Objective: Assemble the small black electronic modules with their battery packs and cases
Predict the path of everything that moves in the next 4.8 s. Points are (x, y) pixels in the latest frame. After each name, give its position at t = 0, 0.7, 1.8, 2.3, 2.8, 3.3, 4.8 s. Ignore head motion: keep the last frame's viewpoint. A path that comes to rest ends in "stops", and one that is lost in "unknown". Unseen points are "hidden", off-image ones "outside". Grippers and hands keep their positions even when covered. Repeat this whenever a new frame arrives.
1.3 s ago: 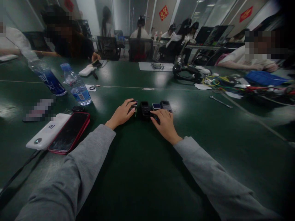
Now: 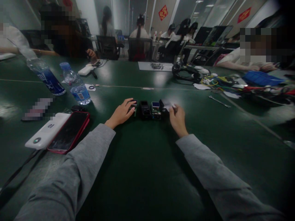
black cased electronic module: (168, 106) (167, 107) hidden (267, 150) (267, 150) (267, 150) hidden

